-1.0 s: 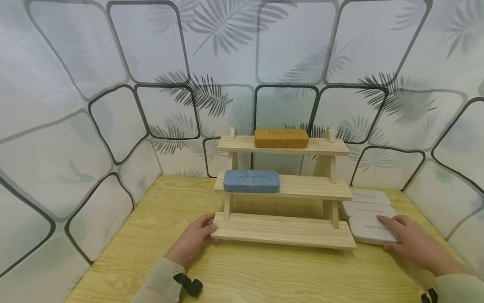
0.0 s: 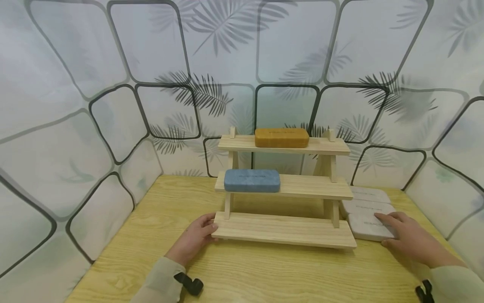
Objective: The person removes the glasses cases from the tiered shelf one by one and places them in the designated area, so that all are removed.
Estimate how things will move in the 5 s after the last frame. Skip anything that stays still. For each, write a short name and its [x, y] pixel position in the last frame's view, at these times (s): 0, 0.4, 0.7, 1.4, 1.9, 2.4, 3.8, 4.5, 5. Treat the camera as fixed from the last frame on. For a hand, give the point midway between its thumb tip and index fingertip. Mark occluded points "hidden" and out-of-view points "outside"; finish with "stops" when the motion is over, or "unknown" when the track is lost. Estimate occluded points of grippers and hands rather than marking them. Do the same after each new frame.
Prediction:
right hand: [376, 229] [376, 228] [376, 227] [371, 214] [357, 205] [337, 202] [282, 192] [260, 185] [251, 180]

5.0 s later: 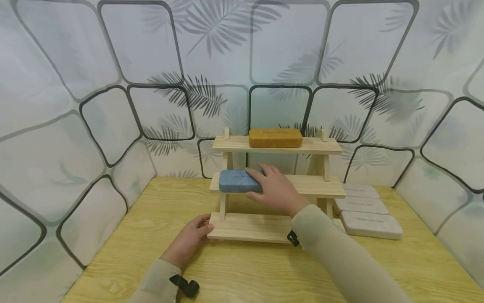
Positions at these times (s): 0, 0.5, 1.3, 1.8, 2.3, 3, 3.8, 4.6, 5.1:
blue glasses case: [247, 181] [246, 181] [248, 184] [249, 190] [259, 199] [277, 210] [327, 222] [378, 232] [382, 238]
right hand: [246, 181] [245, 181] [248, 185] [251, 190] [261, 200] [280, 210] [329, 223] [378, 232] [381, 240]

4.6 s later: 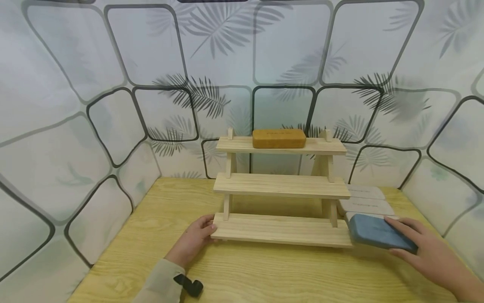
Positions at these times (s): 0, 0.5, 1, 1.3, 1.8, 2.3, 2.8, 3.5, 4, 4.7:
blue glasses case: [383, 233] [388, 240] [386, 245] [384, 240] [384, 240] [383, 240] [370, 239] stops
right hand: [383, 233] [386, 242] [384, 247] [382, 244] [380, 244] [378, 239] [369, 223] [354, 205] [343, 192] [314, 173]

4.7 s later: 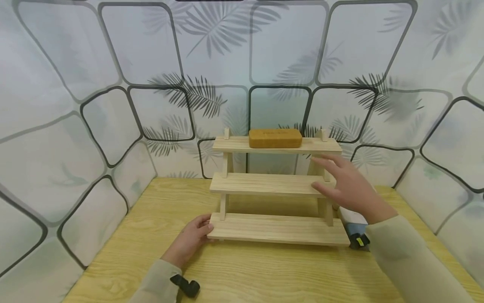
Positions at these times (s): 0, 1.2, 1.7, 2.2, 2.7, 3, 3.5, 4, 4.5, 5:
orange glasses case: [275, 138] [275, 138] [275, 138] [275, 139] [274, 141] [275, 143] [275, 145] [276, 147] stops
right hand: [311, 172] [285, 140] [280, 137] unknown

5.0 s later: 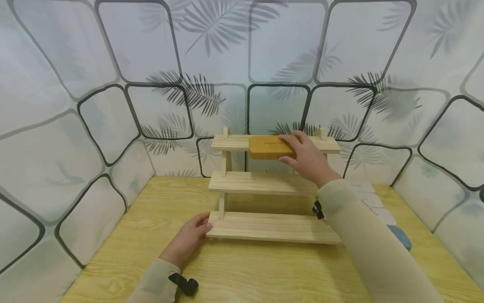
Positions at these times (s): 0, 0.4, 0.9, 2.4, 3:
orange glasses case: [276, 147] [275, 149] [277, 160] [370, 229] hidden
right hand: [279, 148] [279, 151] [282, 162] [374, 229] unknown

